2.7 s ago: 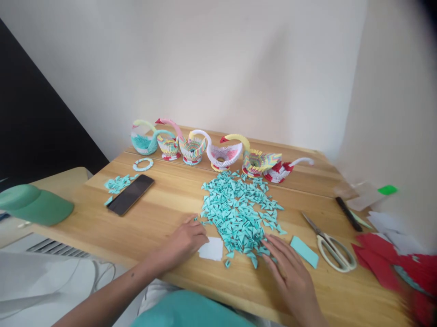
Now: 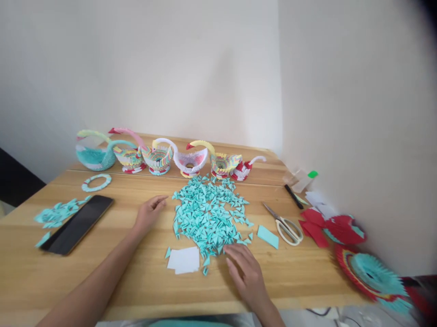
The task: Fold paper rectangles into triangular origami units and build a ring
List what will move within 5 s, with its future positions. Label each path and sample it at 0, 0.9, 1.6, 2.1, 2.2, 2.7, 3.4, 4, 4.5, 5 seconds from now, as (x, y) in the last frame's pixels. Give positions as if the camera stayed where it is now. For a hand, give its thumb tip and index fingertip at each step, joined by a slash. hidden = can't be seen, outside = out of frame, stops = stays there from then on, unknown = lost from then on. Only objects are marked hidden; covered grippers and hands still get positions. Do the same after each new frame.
teal folded paper triangle: (168, 253) (168, 253) (168, 253) (168, 253) (168, 253) (168, 253) (168, 253) (167, 250) (203, 219) (196, 219)
left hand: (166, 200)/(168, 197) (166, 201)/(169, 197) (166, 201)/(170, 198) (166, 202)/(171, 198) (166, 202)/(171, 198) (166, 201)/(170, 197) (168, 209)/(172, 206) (168, 251)/(170, 247) (203, 225)/(202, 215) (197, 218)/(195, 219)
right hand: (231, 261)/(223, 250) (231, 261)/(224, 252) (232, 261)/(225, 253) (231, 261)/(226, 252) (231, 261)/(226, 252) (236, 257)/(230, 252) (200, 273)/(196, 262) (187, 269)/(182, 259) (212, 232)/(212, 222) (199, 221)/(199, 221)

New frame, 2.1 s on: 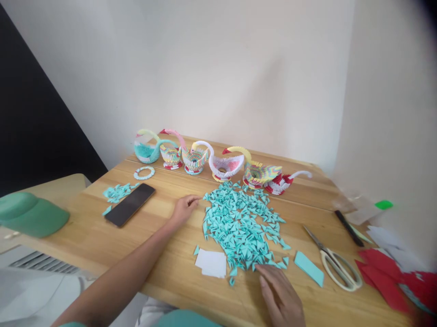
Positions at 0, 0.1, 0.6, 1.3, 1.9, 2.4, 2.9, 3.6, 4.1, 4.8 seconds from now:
teal folded paper triangle: (197, 251) (197, 251) (197, 251) (197, 251) (196, 248) (236, 227) (228, 225) (231, 229) (231, 229) hidden
left hand: (198, 201)/(202, 198) (198, 201)/(202, 198) (197, 200)/(201, 198) (200, 208)/(203, 206) (196, 249)/(198, 246) (235, 233)/(235, 223) (228, 224)/(225, 224) (230, 227)/(229, 229) (231, 228)/(229, 231) (221, 216)/(216, 220)
right hand: (263, 281)/(256, 270) (263, 281)/(257, 269) (269, 280)/(261, 271) (228, 282)/(225, 269) (213, 273)/(209, 262) (244, 243)/(243, 232) (230, 227)/(230, 228) (234, 230)/(232, 233) (234, 231)/(232, 232) unknown

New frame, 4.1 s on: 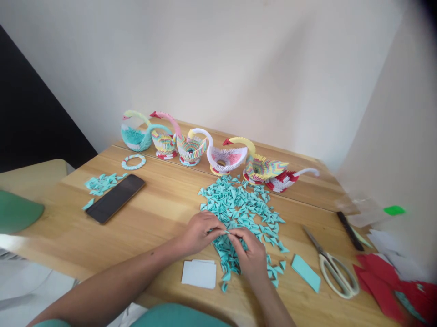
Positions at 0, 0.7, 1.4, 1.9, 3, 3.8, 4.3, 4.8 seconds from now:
white paper rectangle: hidden hidden (200, 269) (201, 268) (222, 225) (227, 225) (226, 225) (223, 227)
left hand: (227, 232)/(225, 234) (217, 216)/(211, 218) (217, 214)/(210, 218) (225, 235)/(221, 235) (222, 223)/(220, 222) (228, 238)/(229, 223) (227, 231)/(227, 227) (228, 231)/(227, 232)

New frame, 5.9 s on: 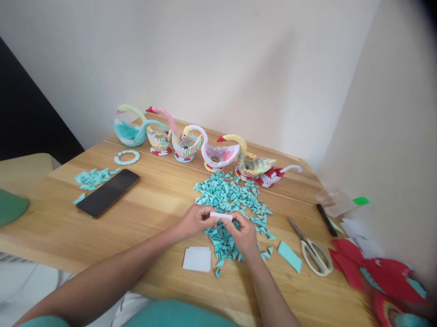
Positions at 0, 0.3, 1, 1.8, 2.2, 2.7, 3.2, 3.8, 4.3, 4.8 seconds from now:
left hand: (220, 219)/(214, 225) (218, 208)/(213, 213) (217, 210)/(213, 218) (217, 218)/(209, 226) (217, 218)/(212, 226) (220, 220)/(217, 227) (219, 221)/(216, 226) (220, 224)/(214, 231) (223, 218)/(219, 221) (218, 211)/(216, 211)
right hand: (225, 218)/(225, 223) (225, 218)/(227, 227) (232, 216)/(227, 211) (223, 216)/(222, 218) (223, 217)/(223, 220) (223, 217)/(221, 213) (225, 218)/(219, 214) (225, 219)/(223, 224) (227, 217)/(223, 216) (227, 218)/(222, 211)

